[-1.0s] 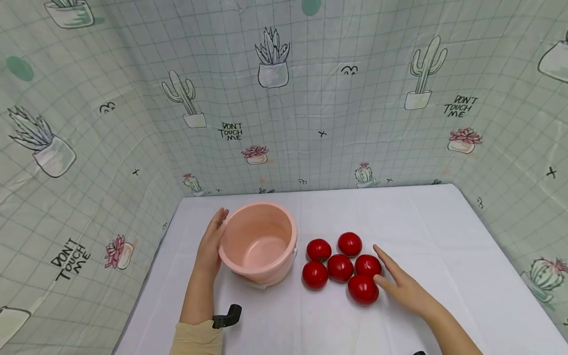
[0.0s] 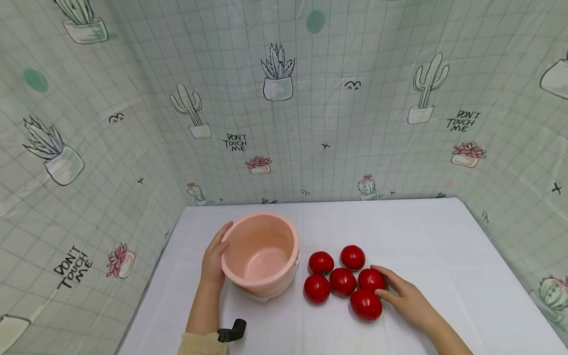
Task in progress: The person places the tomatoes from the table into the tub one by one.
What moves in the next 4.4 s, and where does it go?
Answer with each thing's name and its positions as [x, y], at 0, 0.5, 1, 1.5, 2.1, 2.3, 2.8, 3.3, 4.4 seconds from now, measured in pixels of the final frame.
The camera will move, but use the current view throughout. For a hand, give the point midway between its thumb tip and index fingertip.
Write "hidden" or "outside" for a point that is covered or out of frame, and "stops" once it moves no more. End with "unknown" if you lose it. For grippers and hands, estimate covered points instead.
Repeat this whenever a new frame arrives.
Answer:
red tomato: [372, 280] [376, 275] [377, 270] [377, 262] [350, 228] [335, 219] [298, 218] [273, 229] [279, 258]
left hand: [234, 230] [234, 230] [237, 225] [244, 220] stops
right hand: [373, 276] [378, 270] [379, 264] [379, 255] [353, 222] [339, 213] [298, 210] [269, 223] [266, 250]

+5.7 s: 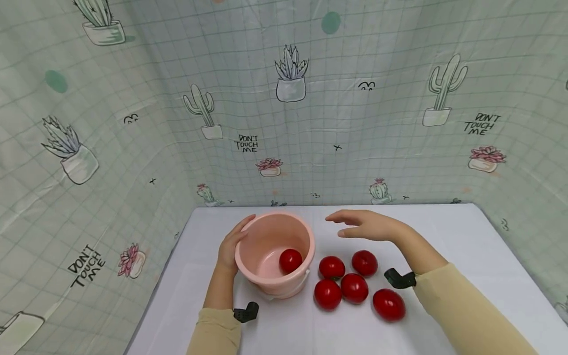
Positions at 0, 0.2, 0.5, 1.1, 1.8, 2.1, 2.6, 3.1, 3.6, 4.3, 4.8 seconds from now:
red tomato: [364, 263] [364, 263] [364, 263] [364, 263] [374, 259] [376, 256] [371, 240] [342, 216] [308, 211] [274, 230] [273, 248]
right hand: [332, 227] [352, 239] [361, 252] [363, 261] [365, 259] [368, 256] [363, 242] [335, 219] [301, 215] [269, 232] [270, 251]

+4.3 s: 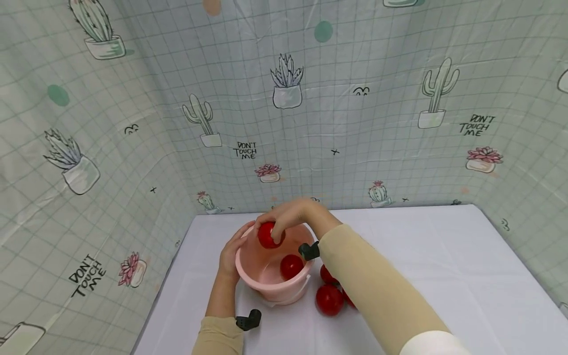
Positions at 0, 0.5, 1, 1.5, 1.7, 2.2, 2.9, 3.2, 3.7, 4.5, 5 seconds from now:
red tomato: [271, 234] [271, 251] [272, 265] stops
red tomato: [390, 308] [390, 308] [390, 308] [390, 308] [390, 308] [390, 308] [390, 308] [392, 307] [396, 302] [398, 297] [389, 274]
right hand: [269, 237] [270, 257] [274, 256] [281, 243] [290, 240] [334, 242] [378, 289] [378, 293] [380, 293] [385, 293] [376, 273]

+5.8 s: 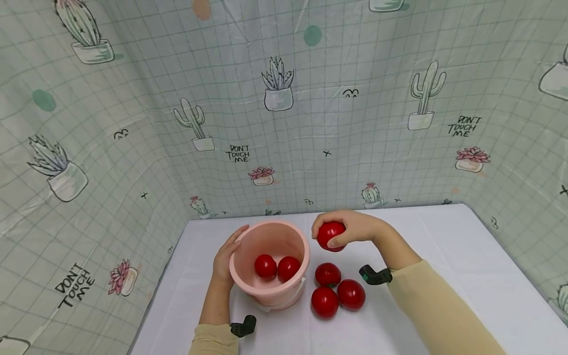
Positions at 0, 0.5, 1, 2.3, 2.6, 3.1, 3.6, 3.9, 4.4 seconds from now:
red tomato: [332, 236] [296, 231] [273, 239] [274, 286] stops
right hand: [322, 240] [288, 236] [265, 247] [263, 269] [264, 266] [281, 259] [332, 260] [349, 281] unknown

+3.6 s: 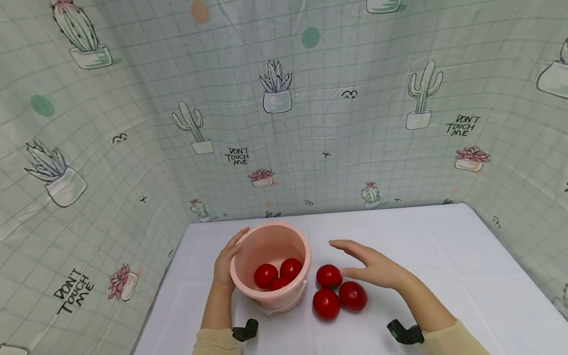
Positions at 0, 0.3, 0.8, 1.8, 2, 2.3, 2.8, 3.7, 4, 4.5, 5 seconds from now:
red tomato: [353, 296] [353, 296] [353, 296] [354, 296] [355, 296] [357, 292] [354, 282] [307, 234] [285, 238] [264, 246] [267, 258]
right hand: [335, 255] [352, 275] unknown

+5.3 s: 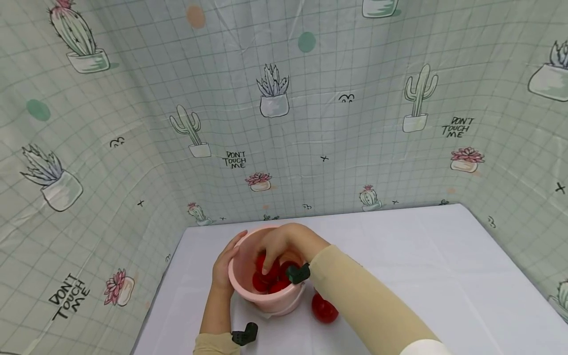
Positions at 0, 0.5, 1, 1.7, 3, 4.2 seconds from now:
red tomato: [267, 264] [256, 289] stops
red tomato: [325, 282] [325, 282] [325, 282] [325, 282] [324, 287] [326, 269]
right hand: [263, 269] [263, 261] [286, 240] [319, 258] [321, 283] [323, 266]

